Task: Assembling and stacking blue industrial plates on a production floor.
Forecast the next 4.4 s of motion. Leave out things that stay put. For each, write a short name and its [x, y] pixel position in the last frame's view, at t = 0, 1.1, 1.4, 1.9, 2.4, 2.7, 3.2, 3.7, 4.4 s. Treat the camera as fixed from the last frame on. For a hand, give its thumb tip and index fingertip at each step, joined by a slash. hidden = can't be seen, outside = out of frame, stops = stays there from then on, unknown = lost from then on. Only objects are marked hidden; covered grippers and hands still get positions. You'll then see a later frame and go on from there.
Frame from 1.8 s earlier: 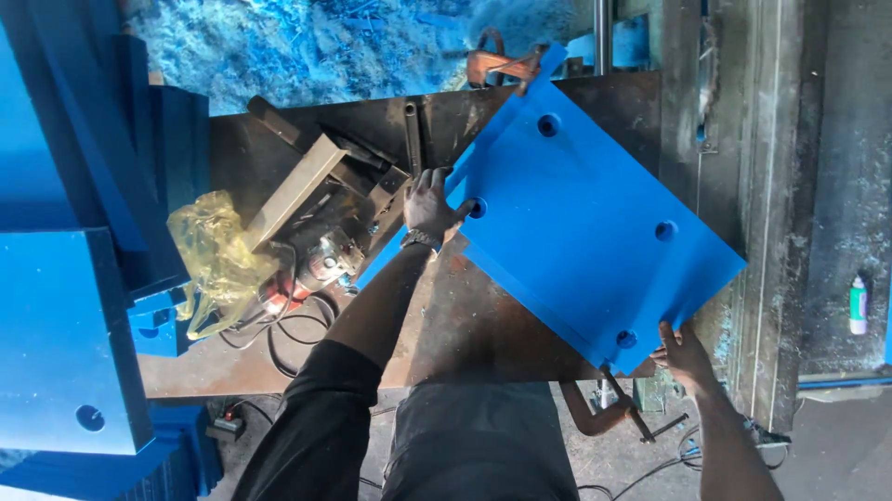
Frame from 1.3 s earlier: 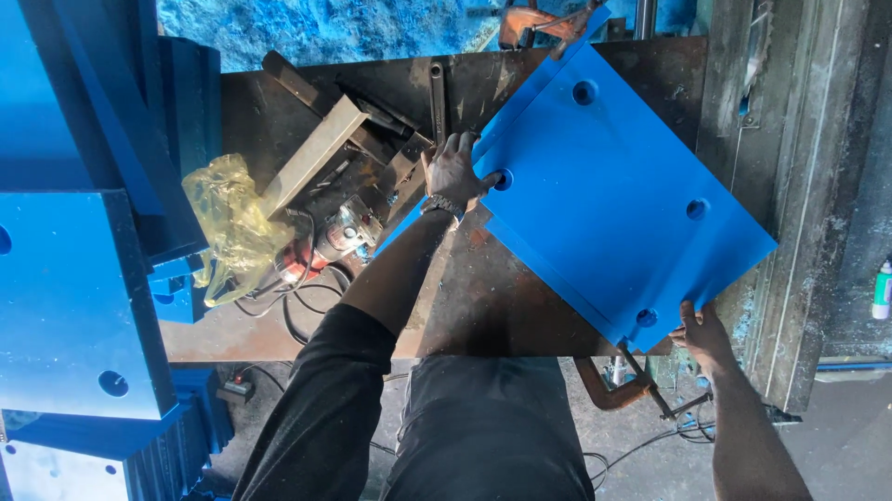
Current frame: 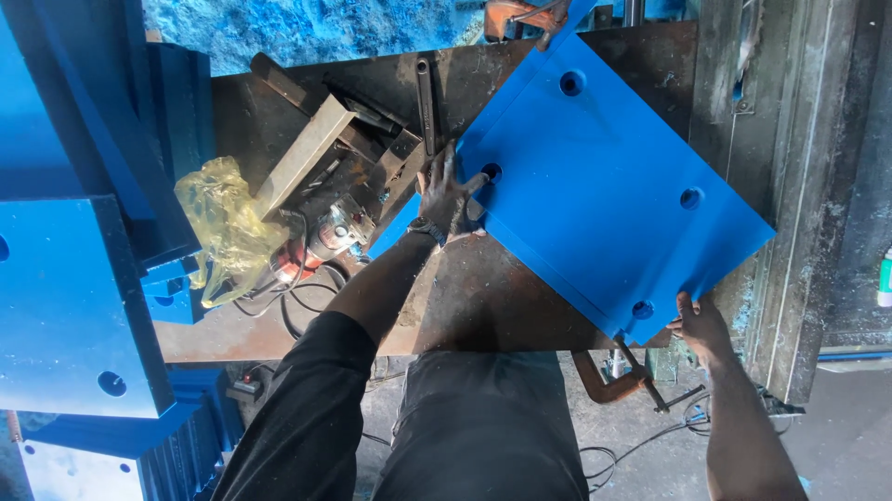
blue plate with four holes: [608, 186] [610, 212] [598, 207] [599, 206] [599, 207] [601, 207] [605, 208] stops
black star knob: [790, 413] [790, 413] [790, 413] [787, 413] [778, 411] [775, 409] [765, 402] [778, 405] [769, 399]
left hand: [467, 190]/[487, 172] [544, 266]/[546, 191] [553, 273]/[561, 185] [552, 271]/[561, 184] [554, 271]/[562, 186] [556, 270]/[563, 186] [561, 271]/[567, 186] stops
right hand: [680, 291]/[689, 288] [768, 384]/[762, 389] [783, 404]/[789, 404] [803, 409]/[750, 416] [779, 404]/[763, 404] [772, 404]/[780, 403] [760, 398]/[762, 395] [766, 395]/[773, 394] [776, 387]/[751, 397]

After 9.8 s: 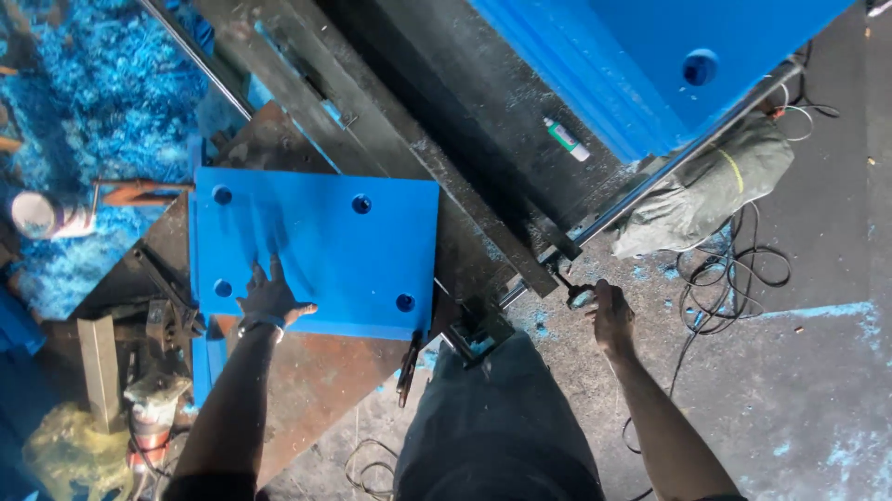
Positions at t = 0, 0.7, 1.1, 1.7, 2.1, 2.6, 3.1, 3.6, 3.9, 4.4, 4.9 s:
blue plate with four holes: [315, 250] [328, 227] [328, 227] [328, 227] [328, 227] [328, 227] [328, 227] [328, 227] [317, 232] [331, 223] [358, 216]
long blue plastic strip: [217, 365] [217, 365] [217, 365] [217, 365] [217, 365] [217, 365] [217, 365] [217, 365] [240, 393] [258, 366] [260, 270]
left hand: [316, 310]/[271, 253] [749, 187]/[743, 155] [753, 93]/[778, 41] [758, 100]/[779, 42] [743, 95]/[746, 60] [833, 187]/[813, 164] [400, 339]/[388, 327] [292, 418]/[280, 418] [246, 410]/[219, 407] [236, 403]/[223, 391] [239, 282]/[227, 291]
right hand: [605, 281]/[595, 292] [753, 179]/[746, 180] [772, 55]/[758, 57] [685, 27]/[662, 36] [680, 44]/[661, 42] [716, 59]/[699, 57] [551, 240]/[547, 217] [369, 364]/[370, 335] [334, 355]/[338, 327] [296, 340]/[311, 317] [302, 305]/[299, 285]

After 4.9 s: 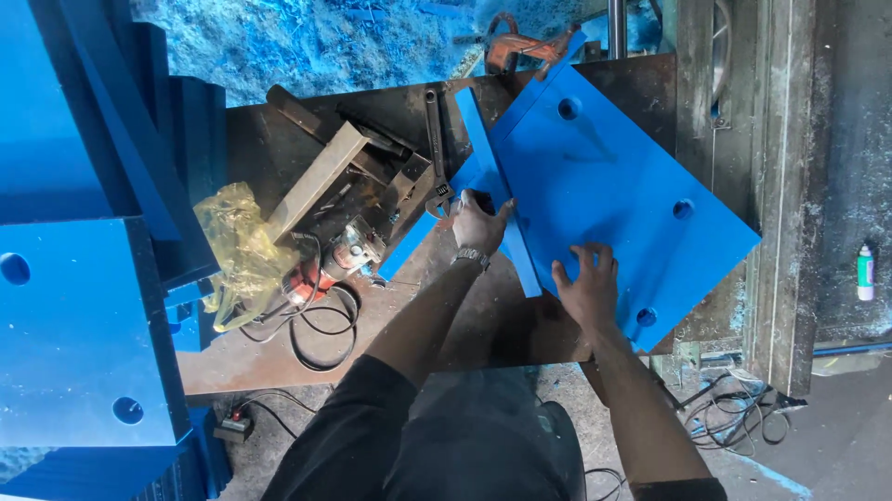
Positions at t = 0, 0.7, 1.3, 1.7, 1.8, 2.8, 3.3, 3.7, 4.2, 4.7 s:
blue plate with four holes: [622, 209] [612, 204] [590, 207] [585, 206] [583, 204] [582, 200] [581, 187] [580, 172] [581, 166] [581, 152]
long blue plastic strip: [498, 192] [501, 182] [495, 182] [495, 182] [494, 182] [495, 173] [492, 161] [490, 144] [490, 136] [490, 118]
rusty steel sliding saw table: [446, 250] [438, 257] [427, 249] [426, 244] [426, 244] [422, 236] [420, 222] [418, 206] [420, 201] [415, 187]
left hand: [509, 202]/[479, 198] [494, 244]/[497, 194] [490, 248]/[492, 192] [490, 245]/[492, 192] [490, 245]/[493, 192] [494, 240]/[490, 179] [490, 221]/[489, 166] [486, 208]/[486, 149] [486, 200]/[488, 142] [486, 184]/[486, 125]
right hand: [557, 266]/[574, 249] [540, 290]/[580, 235] [534, 290]/[585, 238] [533, 291]/[586, 238] [534, 291]/[588, 238] [532, 281]/[586, 228] [530, 267]/[587, 214] [530, 253]/[585, 199] [530, 246]/[586, 191] [529, 230]/[584, 175]

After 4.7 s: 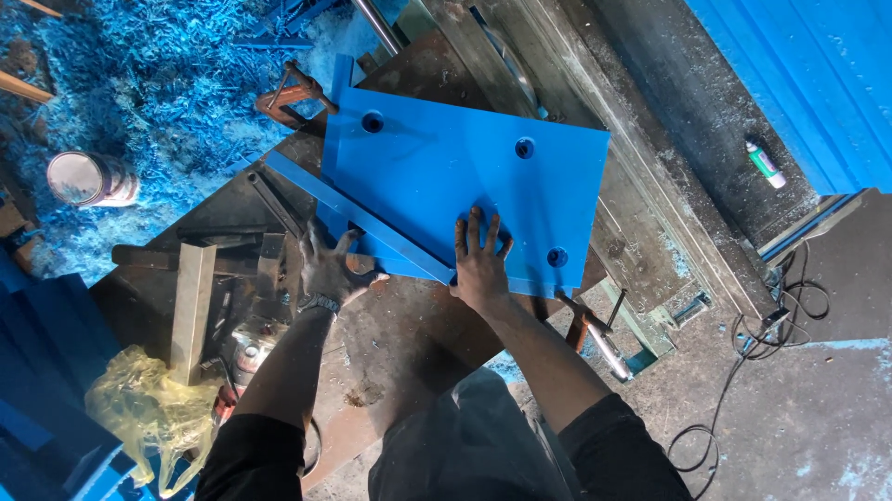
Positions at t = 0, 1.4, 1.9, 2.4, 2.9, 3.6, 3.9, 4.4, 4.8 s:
blue plate with four holes: [463, 189] [441, 162] [436, 153] [428, 144] [421, 133] [413, 119] [409, 113] [408, 106] [405, 102]
long blue plastic strip: [360, 217] [336, 190] [331, 181] [323, 171] [314, 160] [305, 148] [300, 142] [300, 134] [298, 128]
rusty steel sliding saw table: [334, 306] [311, 276] [305, 267] [297, 257] [288, 246] [279, 232] [274, 229] [273, 222] [271, 220]
left hand: [384, 278]/[355, 229] [361, 252]/[331, 202] [355, 243]/[326, 193] [349, 233]/[319, 184] [342, 222]/[313, 173] [328, 209]/[299, 158] [325, 208]/[295, 157] [325, 197]/[296, 146] [326, 193]/[295, 140]
right hand: [447, 291]/[461, 222] [426, 265]/[439, 194] [419, 257]/[434, 185] [413, 248]/[427, 175] [406, 238]/[419, 164] [397, 227]/[406, 151] [394, 221]/[403, 146] [394, 213]/[406, 139] [393, 207]/[406, 134]

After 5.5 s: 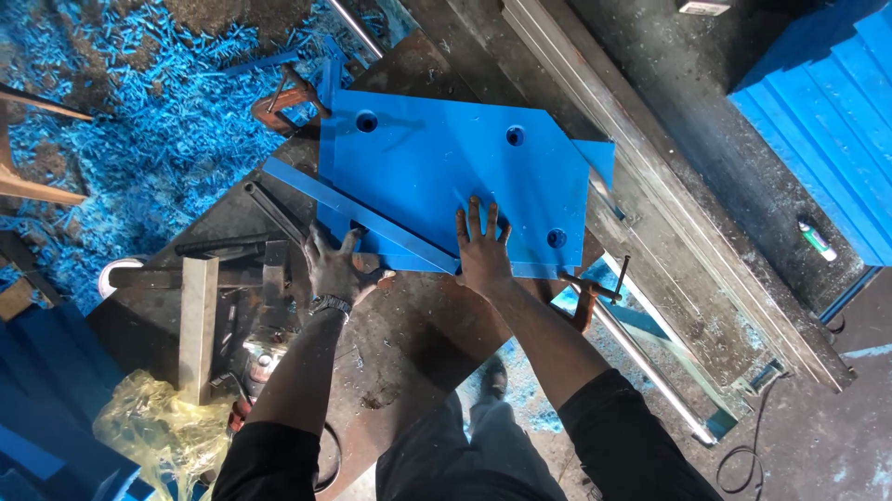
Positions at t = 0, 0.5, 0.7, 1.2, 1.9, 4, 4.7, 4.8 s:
blue plate with four holes: [457, 181] [453, 164] [452, 162] [452, 159] [447, 158] [449, 167] stops
long blue plastic strip: [361, 216] [357, 195] [353, 193] [353, 186] [353, 185] hidden [733, 251] [734, 247]
rusty steel sliding saw table: [341, 306] [334, 289] [329, 282] [323, 277] stops
left hand: [392, 274]/[357, 227] [387, 259]/[350, 208] [382, 257]/[348, 204] [380, 254]/[345, 204] [376, 243]/[343, 198] [382, 257]/[350, 203] stops
right hand: [452, 280]/[462, 211] [452, 264]/[459, 192] [448, 264]/[456, 193] [446, 261]/[455, 191] [445, 240]/[445, 194] unknown

